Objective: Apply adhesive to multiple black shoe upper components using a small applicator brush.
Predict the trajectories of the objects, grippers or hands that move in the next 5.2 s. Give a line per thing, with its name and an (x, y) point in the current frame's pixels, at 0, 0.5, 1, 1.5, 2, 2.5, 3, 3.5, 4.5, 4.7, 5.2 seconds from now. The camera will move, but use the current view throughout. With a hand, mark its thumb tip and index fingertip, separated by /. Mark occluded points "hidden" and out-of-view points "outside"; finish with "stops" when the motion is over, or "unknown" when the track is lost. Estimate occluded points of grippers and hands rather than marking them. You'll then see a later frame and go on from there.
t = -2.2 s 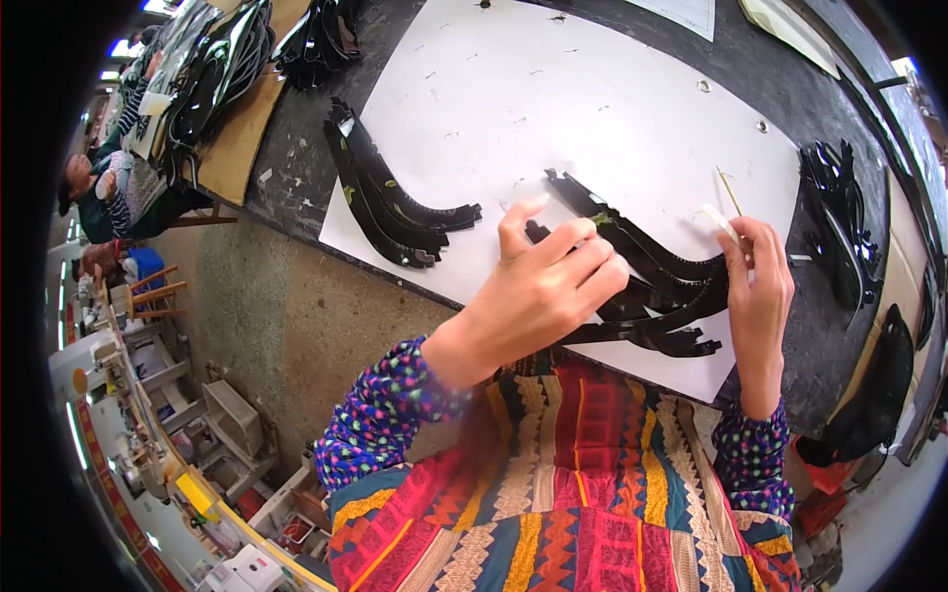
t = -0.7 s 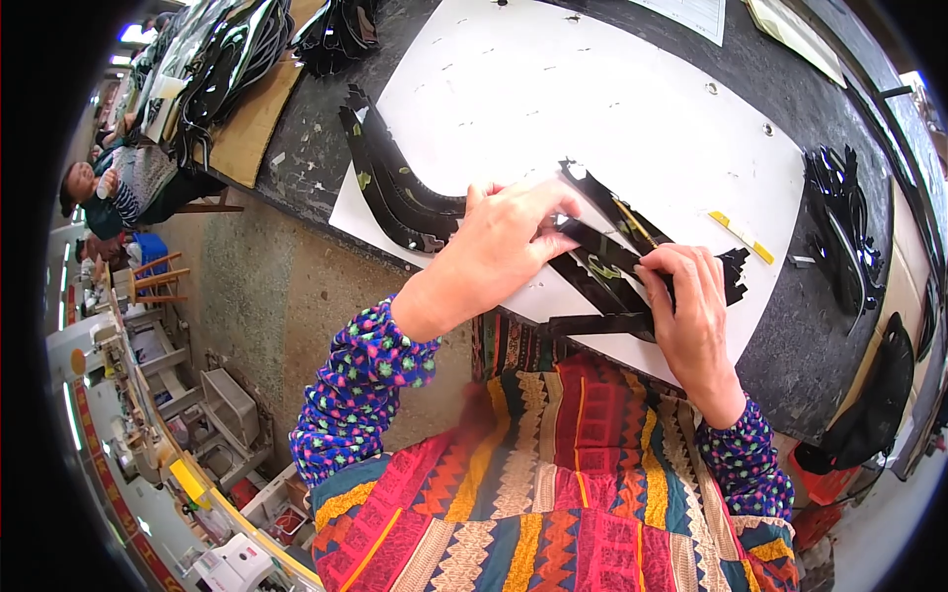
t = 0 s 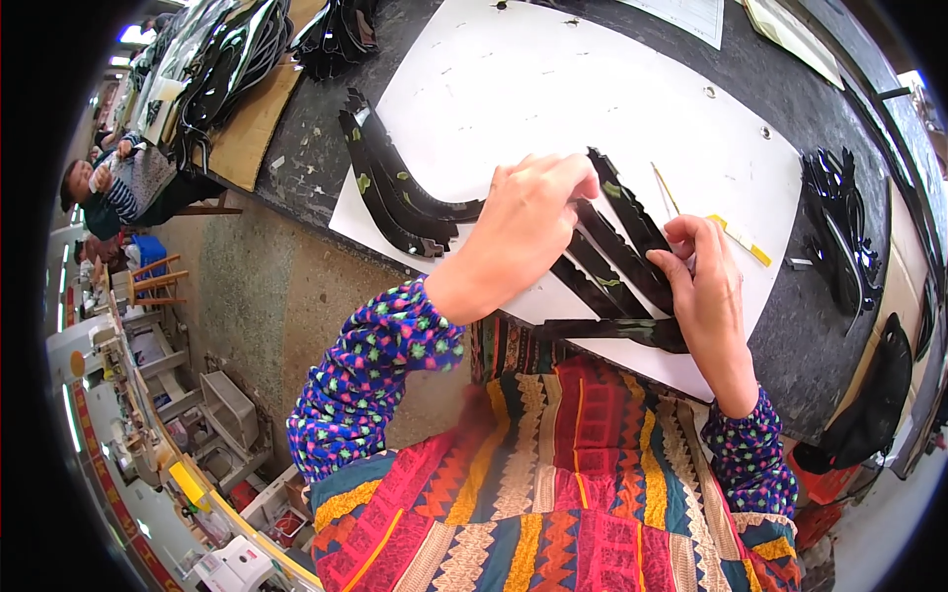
thin gold applicator stick: (668, 194) (698, 181) (712, 173) (652, 189) (609, 247) (607, 299) (702, 334) (567, 274) (798, 260) (795, 260) hidden
yellow-tipped template strip: (741, 240) (741, 240) (741, 240) (741, 240) (741, 240) (741, 240) (741, 240) (741, 240) (745, 230) (743, 228) (745, 206)
curved black shoe upper strip: (647, 234) (679, 206) (687, 202) (691, 225) stops
curved black shoe upper strip: (622, 255) (640, 246) (649, 250) (648, 215) (649, 237) stops
curved black shoe upper strip: (615, 329) (615, 329) (615, 329) (615, 329) (615, 329) (609, 334) (683, 368) (565, 310) (582, 319) stops
left hand: (570, 208)/(577, 188) (597, 178)/(606, 156) (599, 181)/(616, 149) (581, 186)/(584, 140) (557, 251)/(562, 207) (541, 288)/(568, 274) (550, 294)/(565, 275) (480, 287)/(485, 282) (653, 216)/(674, 172) (650, 211)/(674, 164) (640, 214)/(664, 162)
right hand: (661, 255)/(672, 232) (702, 226)/(707, 209) (704, 221)/(715, 197) (655, 237)/(658, 216) (614, 301)/(620, 280) (626, 340)/(628, 328) (705, 359)/(712, 362) (588, 322)/(585, 305) (748, 261)/(756, 241) (744, 266)/(752, 251) (744, 256)/(750, 250)

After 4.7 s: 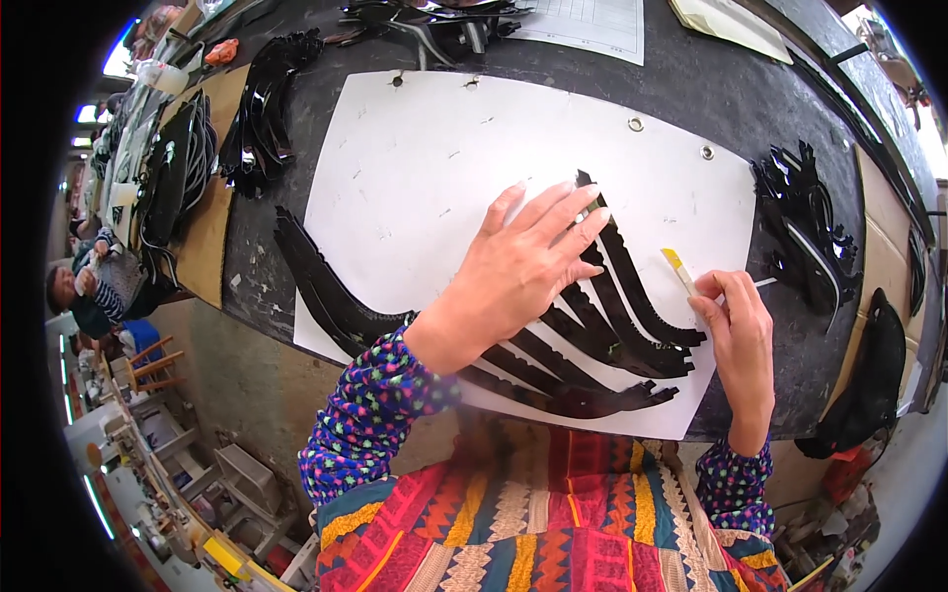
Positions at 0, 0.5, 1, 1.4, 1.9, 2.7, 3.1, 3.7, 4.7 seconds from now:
yellow-tipped template strip: (686, 280) (683, 285) (601, 220) stops
curved black shoe upper strip: (630, 284) (630, 284) (614, 265) (614, 270) stops
left hand: (588, 271)/(606, 217) (577, 278)/(594, 218) (574, 285)/(587, 223) (575, 287)/(584, 235) unknown
right hand: (700, 301)/(707, 283) (696, 296)/(701, 289) (622, 253)/(625, 228) (621, 258)/(625, 227) unknown

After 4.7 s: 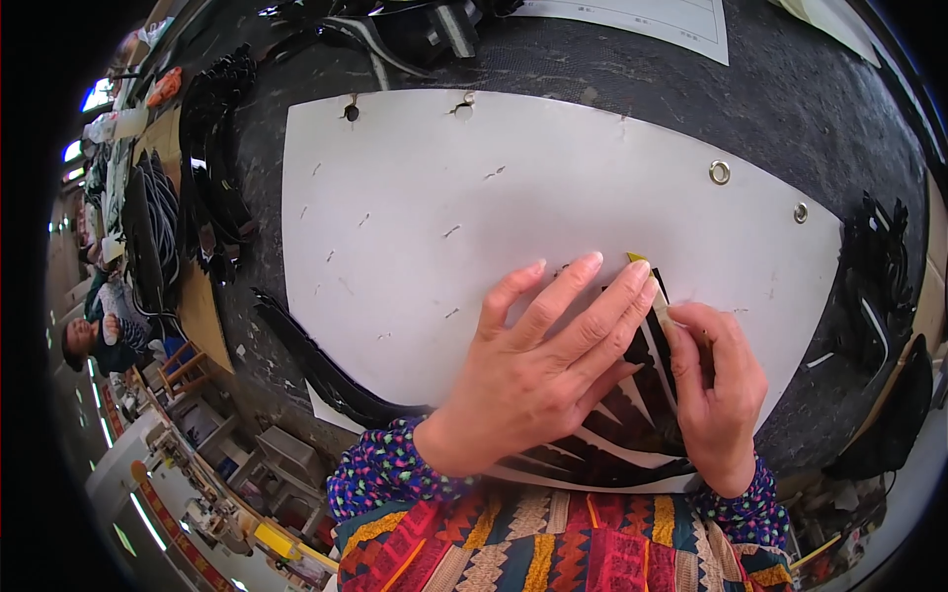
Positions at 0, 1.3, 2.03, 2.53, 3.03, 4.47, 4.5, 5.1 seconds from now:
thin gold applicator stick: hidden (731, 296) (715, 359) (682, 328) (676, 332) (737, 304) (743, 310) (708, 334)
yellow-tipped template strip: (656, 300) (673, 315) (666, 312) (661, 306) (660, 306) (668, 315) (667, 315) (664, 289)
curved black shoe upper strip: (665, 352) (682, 376) (676, 372) (663, 340) hidden (680, 385) (679, 387) (671, 328)
right hand: (674, 332)/(681, 309) (760, 301)/(723, 274) (696, 346)/(701, 323) (673, 360)/(672, 345) (666, 370)/(668, 348) (702, 298)/(686, 288) (704, 302)/(690, 291) (686, 315)/(697, 300)

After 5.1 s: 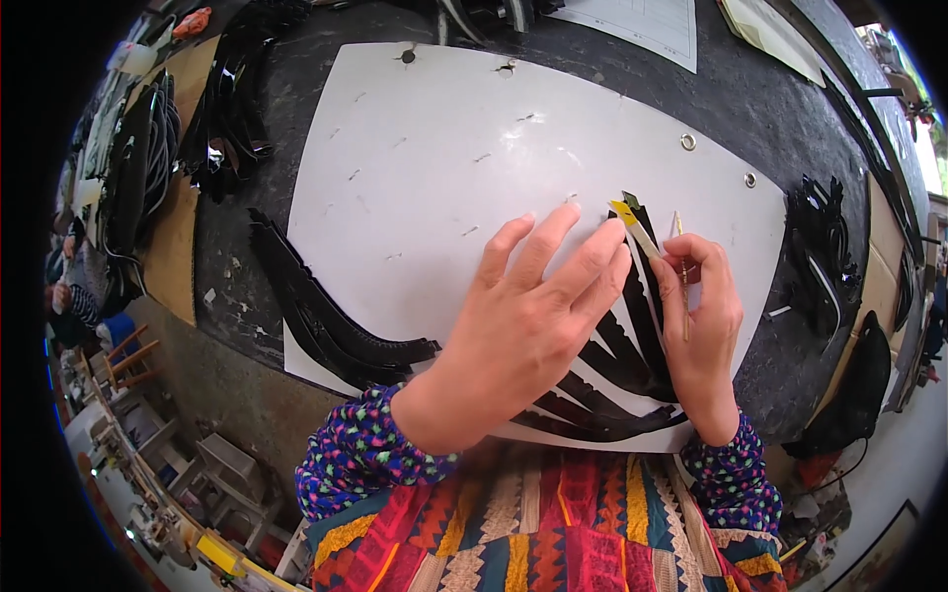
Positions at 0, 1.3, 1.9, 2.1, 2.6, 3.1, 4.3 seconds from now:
thin gold applicator stick: (683, 277) (660, 308) (656, 303) (656, 321) (651, 328) stops
yellow-tipped template strip: (643, 240) (623, 263) (621, 264) (621, 263) (619, 266) (622, 268) (621, 259)
curved black shoe upper strip: (638, 306) (628, 296) (623, 287) (625, 289) (624, 288) (623, 291) (628, 299)
left hand: (585, 302)/(631, 243) (552, 298)/(590, 268) (542, 292)/(586, 266) (540, 289)/(591, 259) (542, 290)/(590, 261) (542, 290)/(598, 252) (539, 282)/(613, 253)
right hand: (662, 263)/(672, 246) (640, 297)/(649, 275) (634, 305)/(647, 280) (636, 318)/(647, 294) (632, 321)/(643, 300) (631, 323)/(642, 299) (640, 321)/(642, 298)

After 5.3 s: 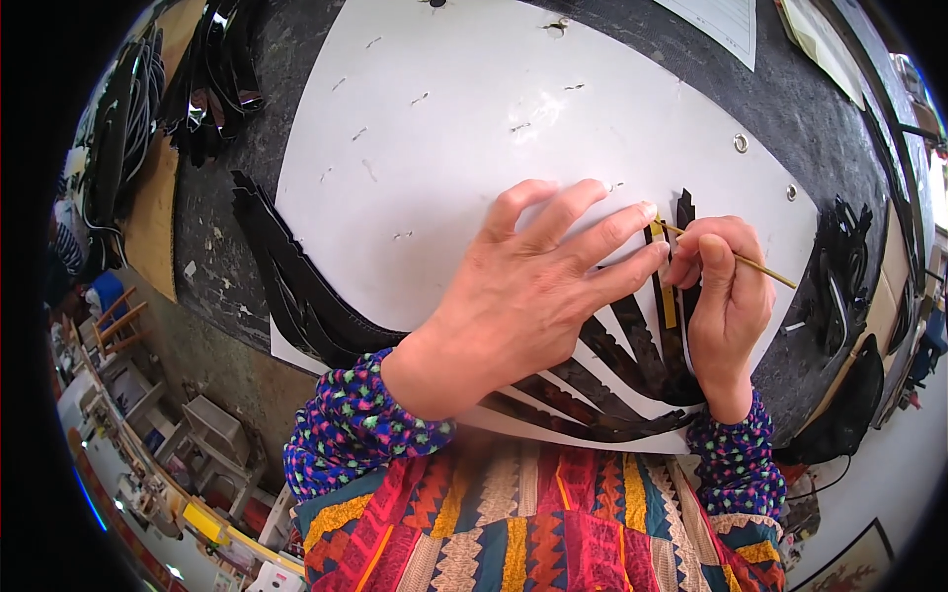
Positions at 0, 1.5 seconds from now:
thin gold applicator stick: (729, 255) (695, 340)
yellow-tipped template strip: (664, 275) (648, 294)
curved black shoe upper strip: (671, 337) (665, 278)
left hand: (567, 271)/(652, 248) (549, 347)/(592, 304)
right hand: (702, 234)/(686, 231) (670, 321)/(682, 311)

